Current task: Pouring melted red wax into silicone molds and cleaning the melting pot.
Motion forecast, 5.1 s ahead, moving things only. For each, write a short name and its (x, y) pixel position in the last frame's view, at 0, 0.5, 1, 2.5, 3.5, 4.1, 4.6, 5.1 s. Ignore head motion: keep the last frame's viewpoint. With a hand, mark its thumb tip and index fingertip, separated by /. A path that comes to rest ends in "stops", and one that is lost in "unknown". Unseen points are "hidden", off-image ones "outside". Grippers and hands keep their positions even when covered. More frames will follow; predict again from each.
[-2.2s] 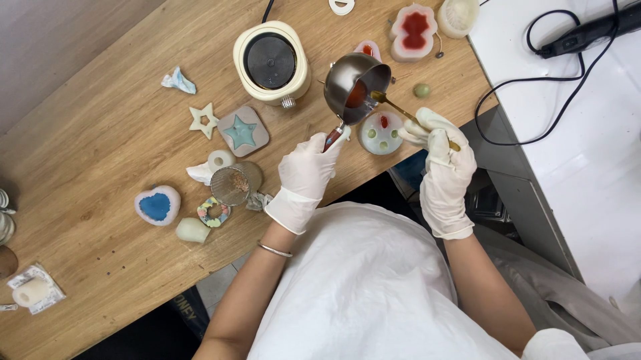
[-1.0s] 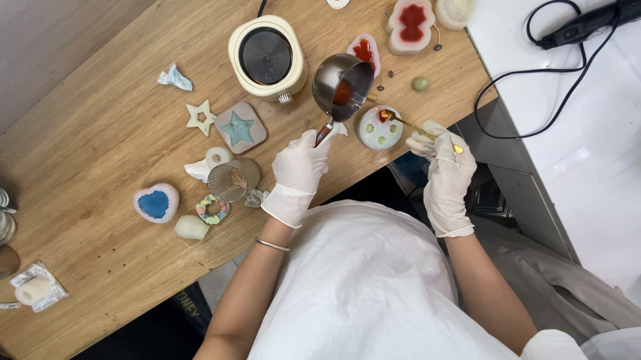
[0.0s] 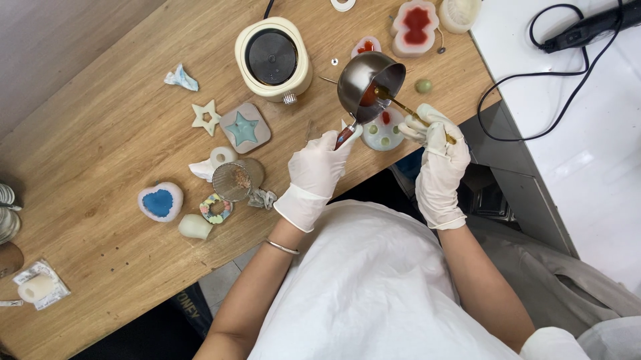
steel melting pot with wooden handle: (370, 87) (374, 91) (343, 92) (298, 109) (212, 168) (172, 191) (129, 208) (134, 207)
small gold spoon: (412, 113) (408, 124) (422, 131) (316, 114) (228, 166) (202, 181) (169, 197) (176, 206)
left hand: (353, 137)/(335, 148) (357, 141)/(340, 149) (332, 140)/(322, 149) (300, 150)/(305, 170) (233, 210)/(251, 226) (210, 249)/(197, 228) (169, 255)/(160, 255) (169, 256)/(163, 256)
right hand: (437, 124)/(426, 112) (439, 126)/(419, 120) (454, 136)/(437, 129) (385, 164)/(374, 139) (267, 179)/(269, 153) (225, 191)/(227, 186) (183, 201)/(192, 197) (190, 202)/(201, 206)

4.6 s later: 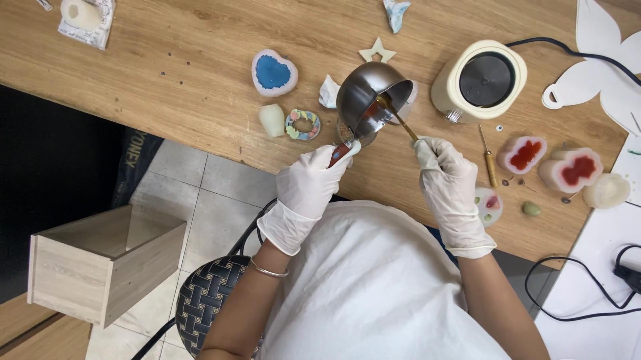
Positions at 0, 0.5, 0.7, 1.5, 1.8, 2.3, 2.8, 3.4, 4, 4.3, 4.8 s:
steel melting pot with wooden handle: (373, 98) (361, 97) (354, 93) (359, 88) (361, 93) (352, 88) (367, 91) (365, 86) (371, 85) stops
small gold spoon: (405, 126) (385, 131) (397, 141) (392, 117) (384, 129) (389, 143) (393, 122) (391, 139) (400, 120) (390, 133) (403, 134)
left hand: (346, 163)/(339, 155) (333, 159)/(328, 153) (332, 154)/(324, 148) (334, 150)/(322, 148) (334, 153)/(324, 149) (329, 149)/(324, 139) (338, 151)/(330, 146) (337, 147)/(327, 141) (331, 149)/(339, 138) (339, 146)/(331, 144) (339, 144)/(334, 139)
right hand: (420, 146)/(416, 146) (409, 146)/(406, 156) (420, 161)/(414, 162) (408, 133)/(402, 134) (402, 139)/(393, 148) (409, 170)/(410, 154) (406, 138)/(401, 141) (413, 162)/(408, 159) (413, 137)/(410, 136) (406, 144)/(403, 152) (427, 162)/(426, 144)

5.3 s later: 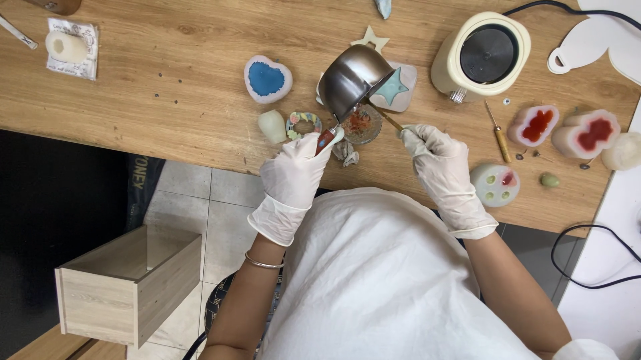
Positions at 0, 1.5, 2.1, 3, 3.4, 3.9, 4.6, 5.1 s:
steel melting pot with wooden handle: (355, 81) (339, 85) (324, 79) (374, 78) (440, 104) (509, 60) (538, 128) (514, 151)
small gold spoon: (390, 120) (392, 122) (373, 135) stops
small crumpled stained tissue: (346, 152) (346, 152) (344, 149) (386, 79) (437, 126) (499, 162) (475, 183) (525, 136)
left hand: (326, 146)/(319, 142) (326, 150)/(326, 139) (317, 142)/(318, 135) (337, 149)/(360, 132) (402, 159)/(380, 165) (505, 159)/(457, 154) (478, 184)/(459, 180) (443, 199)/(489, 190)
right hand: (406, 136)/(401, 137) (411, 150)/(404, 144) (349, 171)/(338, 155) (374, 110)/(370, 103) (422, 133)/(420, 128) (523, 169)/(515, 158) (494, 186)/(487, 176) (512, 148)/(519, 134)

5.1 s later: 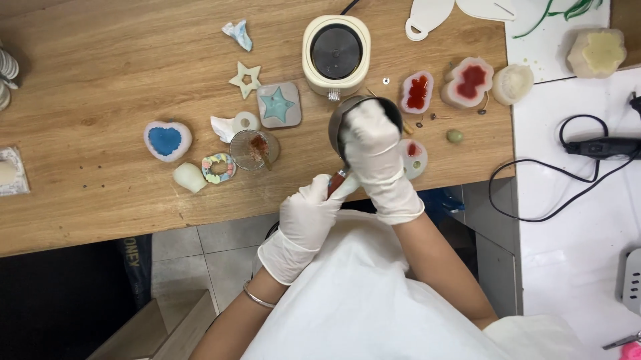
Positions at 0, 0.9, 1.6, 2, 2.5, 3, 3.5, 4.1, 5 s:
steel melting pot with wooden handle: (363, 128) (334, 126) (348, 139) (349, 136) (338, 143) (354, 132) (366, 146) (382, 165) (346, 160)
small crumpled stained tissue: (361, 113) (344, 120) (364, 134) (355, 129) (346, 133) (397, 169) (358, 152) (377, 149) (373, 166)
left hand: (328, 192)/(356, 170) (324, 176)/(298, 180) (334, 187)/(309, 193) (334, 190)/(319, 186) (328, 193)/(297, 197) (336, 177)/(301, 184) (346, 187)/(310, 190) (367, 206)/(333, 207) (340, 196)/(307, 207)
right hand: (353, 128)/(346, 116) (339, 135)/(337, 125) (361, 144)/(359, 133) (359, 149)/(358, 139) (345, 145)/(345, 140) (397, 168)/(396, 171) (354, 164)/(351, 152) (372, 175)/(371, 170) (376, 177)/(365, 171)

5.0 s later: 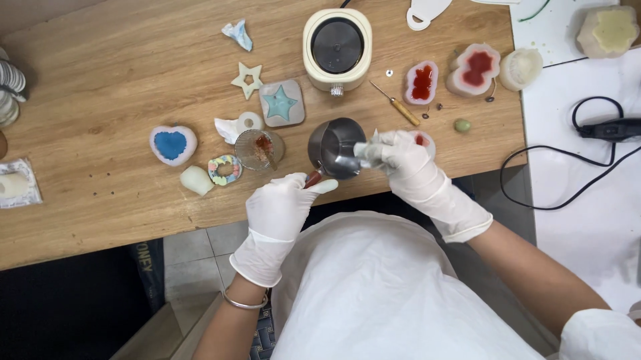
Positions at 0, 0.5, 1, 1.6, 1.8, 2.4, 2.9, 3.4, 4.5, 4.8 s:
steel melting pot with wooden handle: (338, 149) (335, 142) (300, 96) (235, 127) (266, 111) (287, 92) (306, 99) (268, 108) (237, 119) (319, 53)
small crumpled stained tissue: (367, 154) (344, 161) (363, 152) (327, 157) stops
left hand: (334, 185)/(302, 198) (322, 179)/(298, 179) (290, 159)/(274, 150) (237, 193)/(219, 185) (264, 179)/(251, 170) (272, 155)/(264, 147) (279, 161)/(273, 151) (264, 177)/(249, 166) (238, 172)/(238, 162) (307, 94)/(308, 105)
right hand: (370, 165)/(358, 159) (350, 169)/(337, 159) (364, 155)/(354, 148) (322, 164)/(316, 137) (299, 152)/(266, 117) (346, 168)/(339, 151) (317, 152)/(295, 133) (323, 161)/(315, 153) (313, 178)/(296, 168) (394, 174)/(387, 158)

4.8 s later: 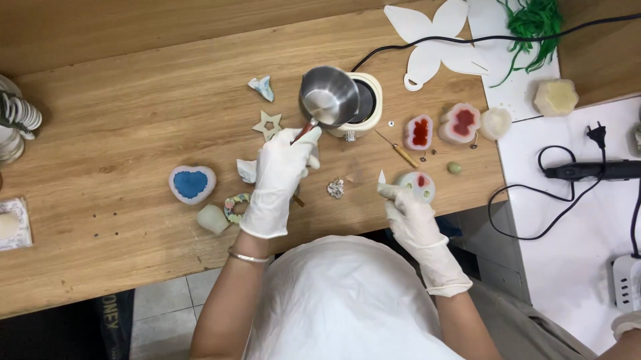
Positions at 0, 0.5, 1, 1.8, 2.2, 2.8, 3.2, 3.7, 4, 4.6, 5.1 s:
steel melting pot with wooden handle: (330, 96) (208, 98) (84, 214) (134, 183) (202, 167) (207, 174) (232, 165) (227, 163) (229, 162) (205, 172) (260, 175)
white tissue with blue stains: (246, 170) (246, 170) (246, 170) (335, 88) (340, 109) (317, 97) (230, 132) (219, 127) (236, 121) (209, 144) (244, 132)
left hand: (317, 129)/(315, 138) (183, 155)/(218, 169) (72, 281)/(118, 270) (118, 239)/(154, 240) (183, 221)/(215, 227) (197, 231)/(213, 241) (219, 220)/(236, 238) (221, 207)/(240, 235) (216, 210)/(228, 239) (205, 221)/(194, 245) (233, 217)/(231, 261)
right hand: (387, 204)/(381, 189) (348, 195)/(348, 187) (266, 148)/(265, 139) (329, 88)/(331, 80) (338, 111)/(341, 108) (311, 108)/(317, 104) (225, 132)/(228, 131) (216, 149)/(219, 144) (225, 128)/(231, 129) (210, 157)/(208, 153) (233, 132)/(233, 135)

